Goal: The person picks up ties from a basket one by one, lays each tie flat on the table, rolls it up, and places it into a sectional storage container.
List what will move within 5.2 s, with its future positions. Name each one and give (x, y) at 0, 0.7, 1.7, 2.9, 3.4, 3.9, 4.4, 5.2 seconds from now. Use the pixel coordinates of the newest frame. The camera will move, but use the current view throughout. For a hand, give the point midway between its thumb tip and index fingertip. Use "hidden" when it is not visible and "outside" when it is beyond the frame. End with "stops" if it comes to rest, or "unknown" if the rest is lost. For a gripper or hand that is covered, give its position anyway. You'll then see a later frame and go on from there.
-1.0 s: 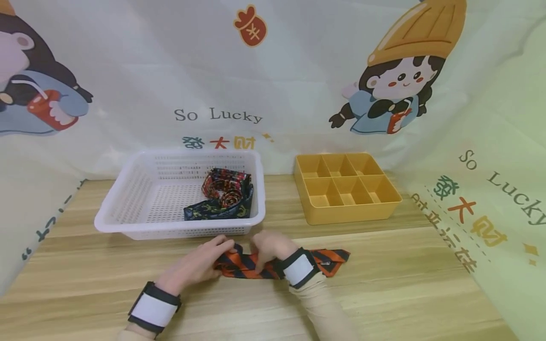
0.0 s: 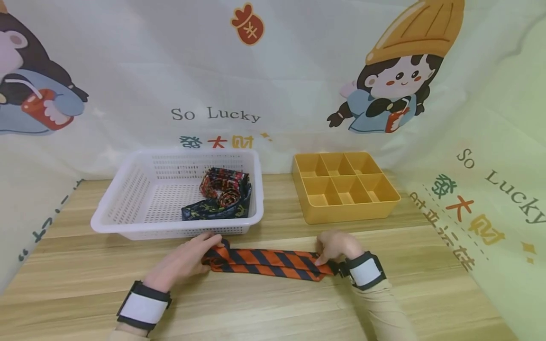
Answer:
left hand: (215, 249) (229, 247) (237, 254) (236, 257) (243, 255) (242, 258) (245, 267) (244, 262)
right hand: (308, 253) (304, 244) (299, 235) (291, 239) (290, 238) (285, 242) (285, 243) (288, 247)

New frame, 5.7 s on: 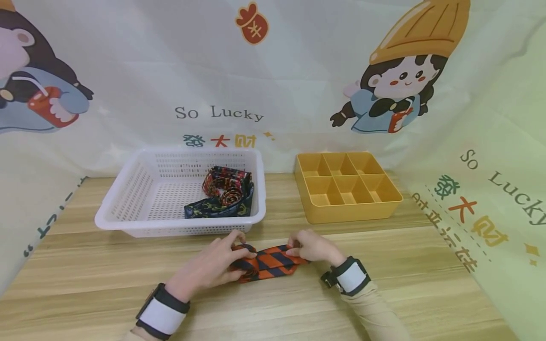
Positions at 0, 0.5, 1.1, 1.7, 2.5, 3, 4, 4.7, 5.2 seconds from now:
orange and navy striped tie: (266, 262) (263, 266) (262, 266) (262, 267) (260, 261) (255, 264) (330, 200) (317, 187) (316, 193)
left hand: (246, 258) (245, 260) (247, 261) (253, 254) (252, 249) (245, 244) (297, 214) (310, 217) (310, 218)
right hand: (281, 247) (274, 251) (273, 251) (268, 250) (259, 233) (245, 260) (315, 198) (309, 186) (304, 191)

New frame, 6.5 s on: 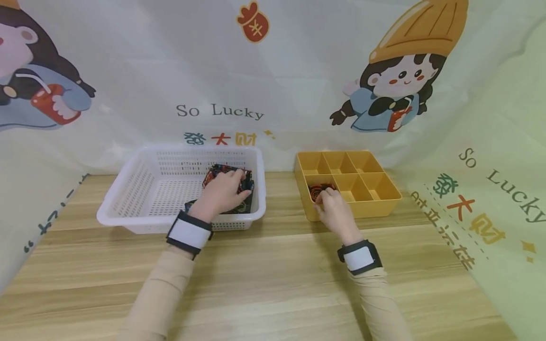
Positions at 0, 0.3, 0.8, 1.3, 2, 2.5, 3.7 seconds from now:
navy floral patterned tie: (240, 203) (239, 204) (238, 168) (274, 204) (296, 211) (304, 217) (268, 240)
left hand: (245, 185) (227, 207) (233, 167) (276, 212) (226, 211) (239, 210) (161, 231)
right hand: (307, 203) (307, 203) (303, 198) (280, 210) (328, 203) (354, 207) (381, 219)

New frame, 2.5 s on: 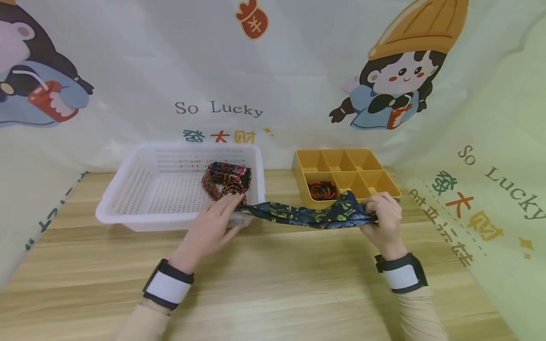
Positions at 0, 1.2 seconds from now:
navy floral patterned tie: (303, 215) (264, 233)
left hand: (238, 208) (160, 229)
right hand: (353, 205) (380, 217)

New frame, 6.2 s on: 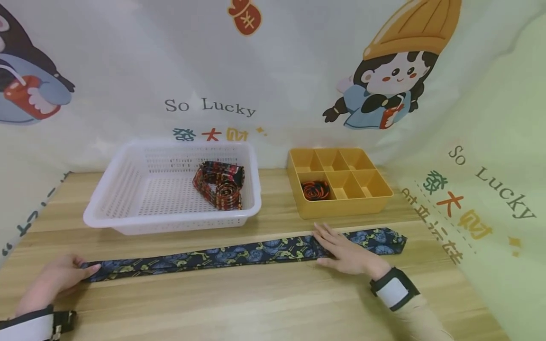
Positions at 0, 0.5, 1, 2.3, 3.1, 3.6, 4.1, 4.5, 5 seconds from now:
navy floral patterned tie: (247, 253) (249, 253) (245, 253) (252, 252) (251, 252) (257, 251) stops
right hand: (306, 239) (351, 232) (375, 230) stops

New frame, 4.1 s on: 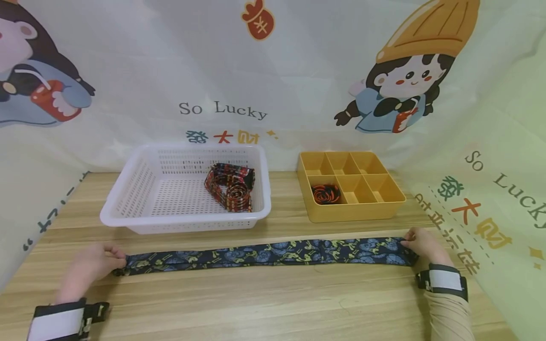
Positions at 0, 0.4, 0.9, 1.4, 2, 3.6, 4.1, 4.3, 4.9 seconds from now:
navy floral patterned tie: (266, 254) (269, 254) (269, 254) (271, 254) (273, 253) (275, 255) stops
left hand: (130, 255) (139, 251) (137, 253) (142, 253) (147, 254) (147, 253) (142, 257) (146, 256) (153, 259)
right hand: (390, 236) (389, 236) (389, 236) (389, 235) (389, 236) (167, 257) (162, 269) (153, 263) (153, 254)

